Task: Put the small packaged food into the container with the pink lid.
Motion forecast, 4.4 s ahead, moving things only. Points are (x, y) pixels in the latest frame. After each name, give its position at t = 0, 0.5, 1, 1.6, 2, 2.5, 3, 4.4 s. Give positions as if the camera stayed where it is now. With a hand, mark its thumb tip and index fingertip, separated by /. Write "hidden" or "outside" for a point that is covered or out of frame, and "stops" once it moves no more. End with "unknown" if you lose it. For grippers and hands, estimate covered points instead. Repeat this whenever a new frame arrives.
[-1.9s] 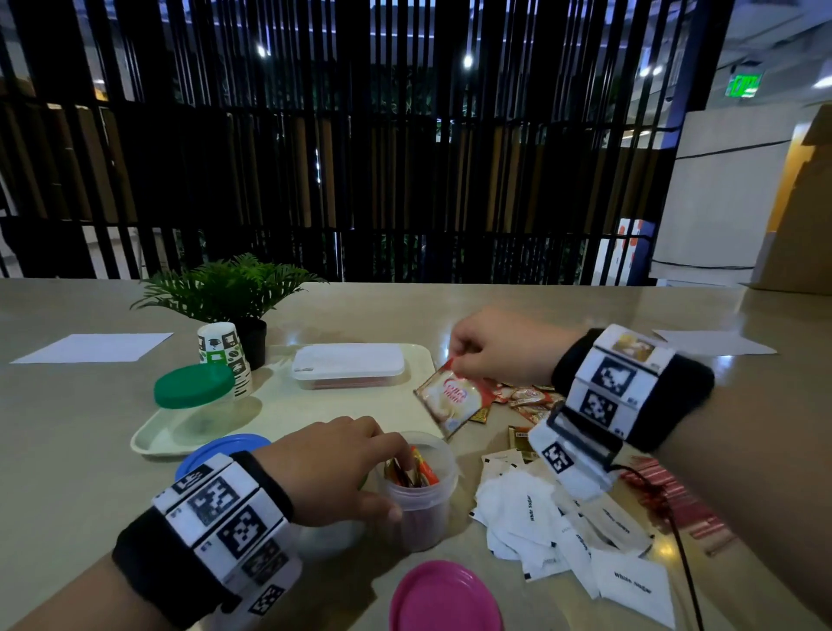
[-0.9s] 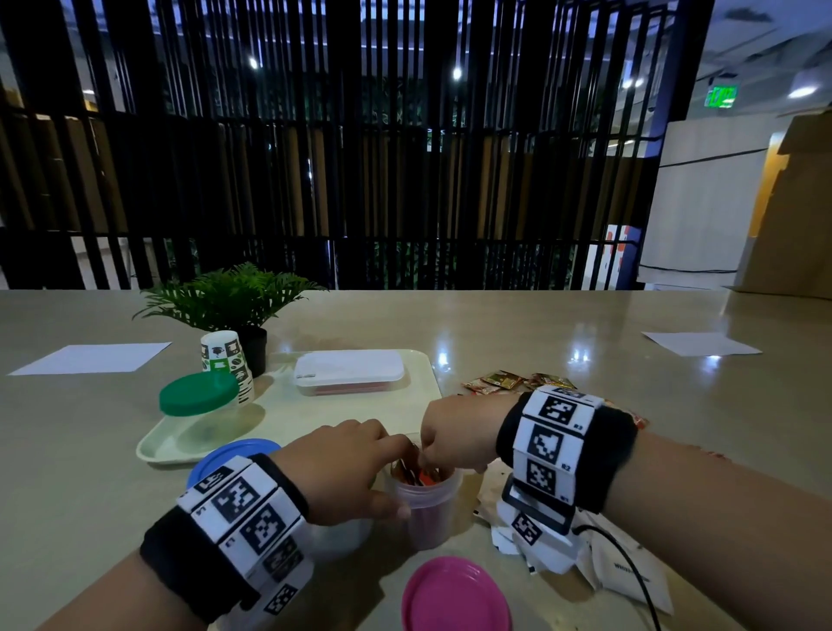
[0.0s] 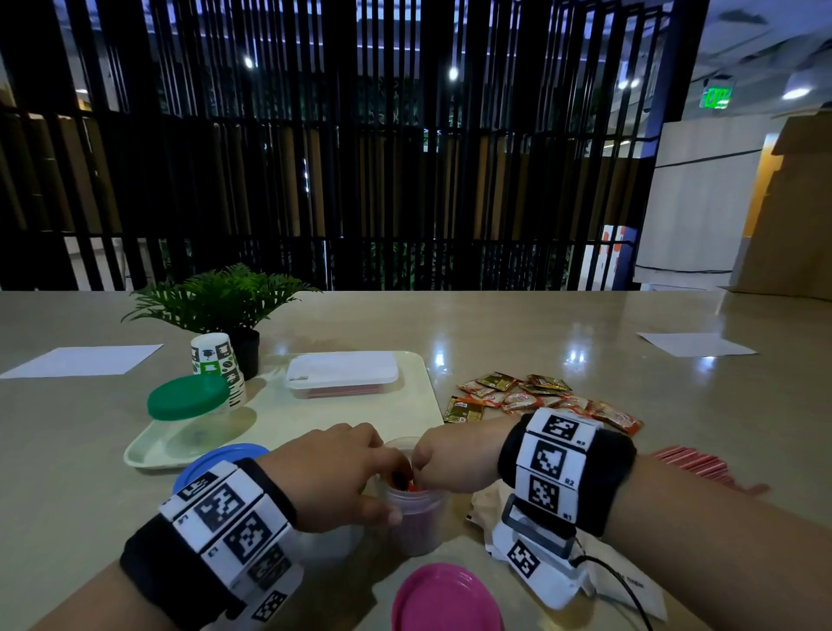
red and gold creamer packet: (464, 411) (464, 411) (456, 414) (468, 406) (477, 400) (454, 422) (425, 466) hidden
left hand: (405, 510)/(416, 468) (405, 514)/(420, 475) (407, 510)/(422, 470) (407, 511)/(421, 472) (405, 512)/(418, 473) (405, 511)/(420, 471) (403, 509)/(418, 461) (406, 509)/(406, 450)
right hand: (409, 476)/(424, 493) (434, 386)/(441, 399) (470, 433)/(445, 406) (483, 430)/(475, 415) (473, 396)/(467, 379) (444, 419)/(431, 398) (404, 469)/(400, 455) (415, 466)/(431, 473)

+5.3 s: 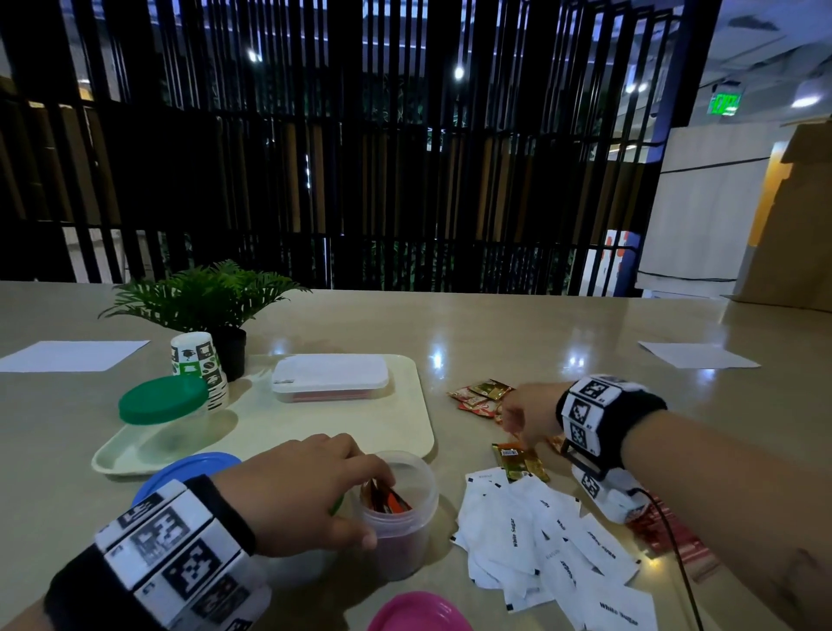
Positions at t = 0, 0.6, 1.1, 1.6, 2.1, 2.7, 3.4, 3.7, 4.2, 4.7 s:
red and gold creamer packet: (520, 462) (515, 455) (495, 405) (431, 410) (418, 448) (421, 458) (391, 498) (403, 488) (392, 497) hidden
left hand: (386, 531)/(409, 470) (384, 532)/(408, 472) (384, 533)/(406, 471) (382, 532)/(406, 470) (383, 531)/(404, 472) (386, 531)/(406, 473) (382, 531)/(394, 465) (383, 531)/(401, 465) (382, 531)/(389, 455) (382, 534)/(394, 470)
right hand: (524, 445)/(506, 430) (518, 472)/(524, 445) (504, 412)/(502, 403) (447, 411)/(438, 402) (442, 427)/(417, 427) (425, 436)/(415, 404) (392, 473)/(386, 476) (407, 480)/(397, 460) (403, 477)/(390, 476) (406, 486)/(416, 491)

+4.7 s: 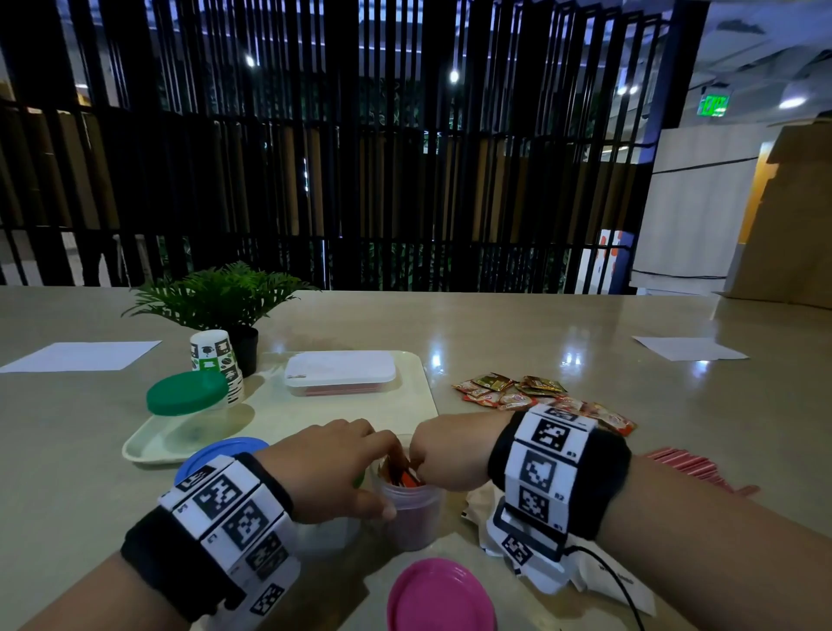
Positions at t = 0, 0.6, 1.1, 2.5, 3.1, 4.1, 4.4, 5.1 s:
red and gold creamer packet: hidden hidden hidden hidden (521, 413) (420, 444) (416, 475) hidden
left hand: (401, 507)/(408, 451) (401, 503)/(407, 438) (400, 505)/(416, 446) (403, 504)/(425, 455) (402, 507)/(424, 458) (399, 505)/(418, 448) (398, 505)/(412, 448) (399, 509)/(398, 447)
right hand: (421, 465)/(429, 472) (437, 464)/(431, 467) (414, 464)/(428, 473) (508, 405)/(508, 404) (511, 425)/(527, 413) (422, 427)/(436, 433) (406, 452)/(427, 452) (418, 462)/(423, 461)

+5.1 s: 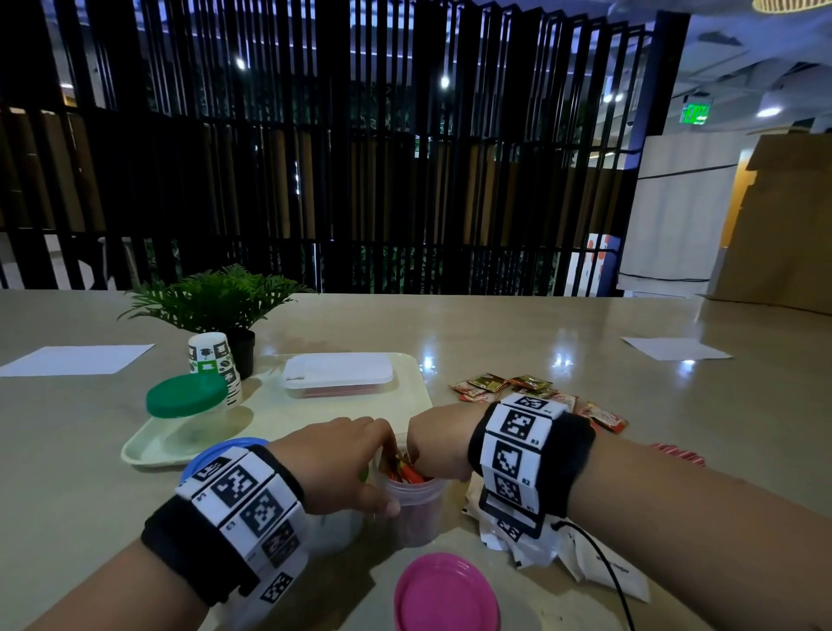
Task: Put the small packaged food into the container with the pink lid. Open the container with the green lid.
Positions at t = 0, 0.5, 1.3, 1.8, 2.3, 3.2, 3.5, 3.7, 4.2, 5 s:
bright green round lid: hidden hidden (347, 465) (353, 457) (355, 458) (350, 461) (354, 453) (350, 456) (332, 431) (327, 619)
left hand: (403, 505)/(400, 445) (404, 505)/(396, 451) (374, 512)/(377, 416) (369, 501)/(376, 424) (365, 488)/(378, 425) (340, 508)/(377, 422) (372, 500)/(370, 412) (351, 498)/(373, 421) (383, 439)/(359, 387) outside/(320, 590)
right hand: (420, 459)/(424, 459) (427, 447)/(433, 455) (392, 505)/(370, 421) (400, 488)/(372, 430) stops

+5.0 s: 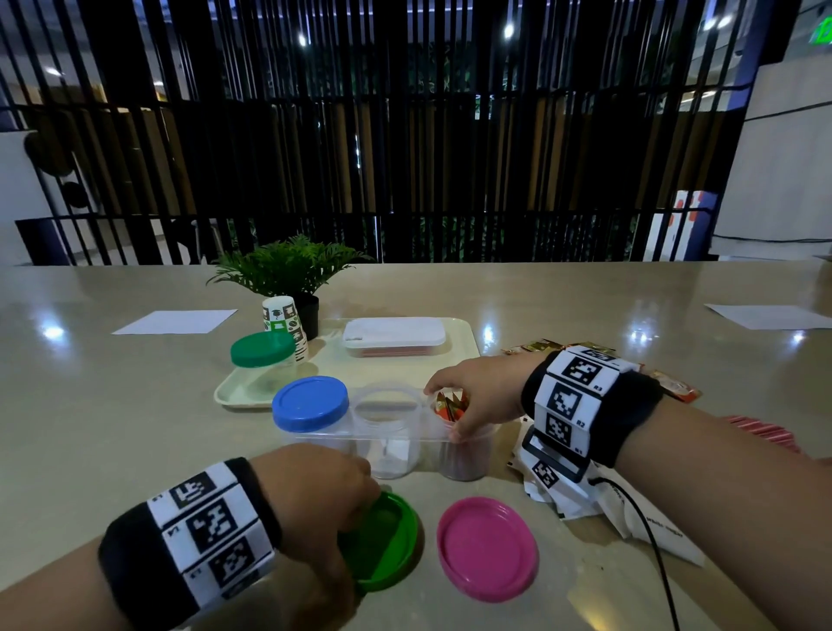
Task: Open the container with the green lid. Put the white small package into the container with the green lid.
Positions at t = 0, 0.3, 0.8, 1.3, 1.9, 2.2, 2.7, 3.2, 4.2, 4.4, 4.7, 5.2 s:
bright green round lid: (380, 540) (380, 522) stops
bunch of white sugar packets: (538, 476) (538, 476) (538, 476) (538, 476) (551, 456) (555, 455) (551, 451) (564, 432) (567, 376) (555, 372) (525, 374) (495, 375)
left hand: (358, 592)/(373, 515) (401, 471)/(382, 428) (393, 450)/(384, 385) (391, 450)/(389, 385) (390, 452)/(388, 385) (391, 451)/(390, 384) (391, 451)/(387, 385) (391, 454)/(388, 385) (520, 411)/(491, 320) (557, 421)/(548, 346) (521, 403)/(515, 357) (502, 391)/(496, 353)
right hand: (446, 433)/(424, 385) (446, 433)/(424, 384) (448, 434)/(423, 383) (546, 403)/(522, 392) (561, 486)/(536, 422) (567, 480)/(544, 436) (546, 467)/(532, 427) (560, 434)/(557, 409) (558, 382)/(558, 359) (541, 385)/(536, 360) (511, 376)/(508, 354) (457, 339)/(455, 341)

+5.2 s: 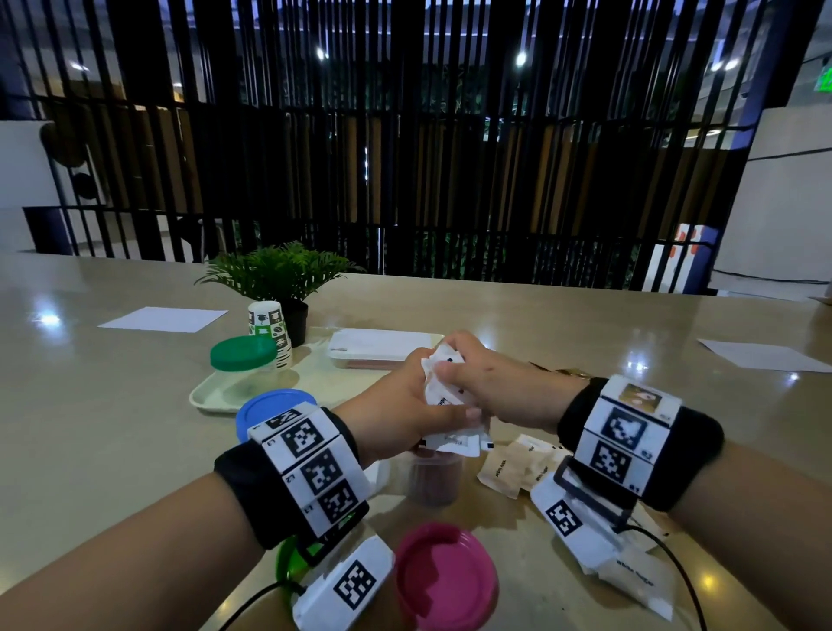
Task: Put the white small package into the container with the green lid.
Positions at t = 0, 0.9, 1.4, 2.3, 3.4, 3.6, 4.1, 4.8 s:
bunch of white sugar packets: (451, 401) (438, 385) (430, 384) (410, 374) (419, 377) (419, 371) (414, 369) (427, 361)
left hand: (472, 415)/(468, 375) (451, 414)/(451, 376) (430, 400)/(432, 363) (405, 360)/(414, 347) (401, 362)/(415, 370) (394, 354)/(400, 356) (407, 373)/(404, 354) (385, 351)/(386, 367)
right hand: (430, 358)/(430, 360) (431, 390)/(420, 380) (432, 395)/(422, 372) (409, 413)/(403, 395) (421, 402)/(421, 389) (431, 390)/(422, 377) (411, 390)/(405, 369) (441, 374)/(432, 358)

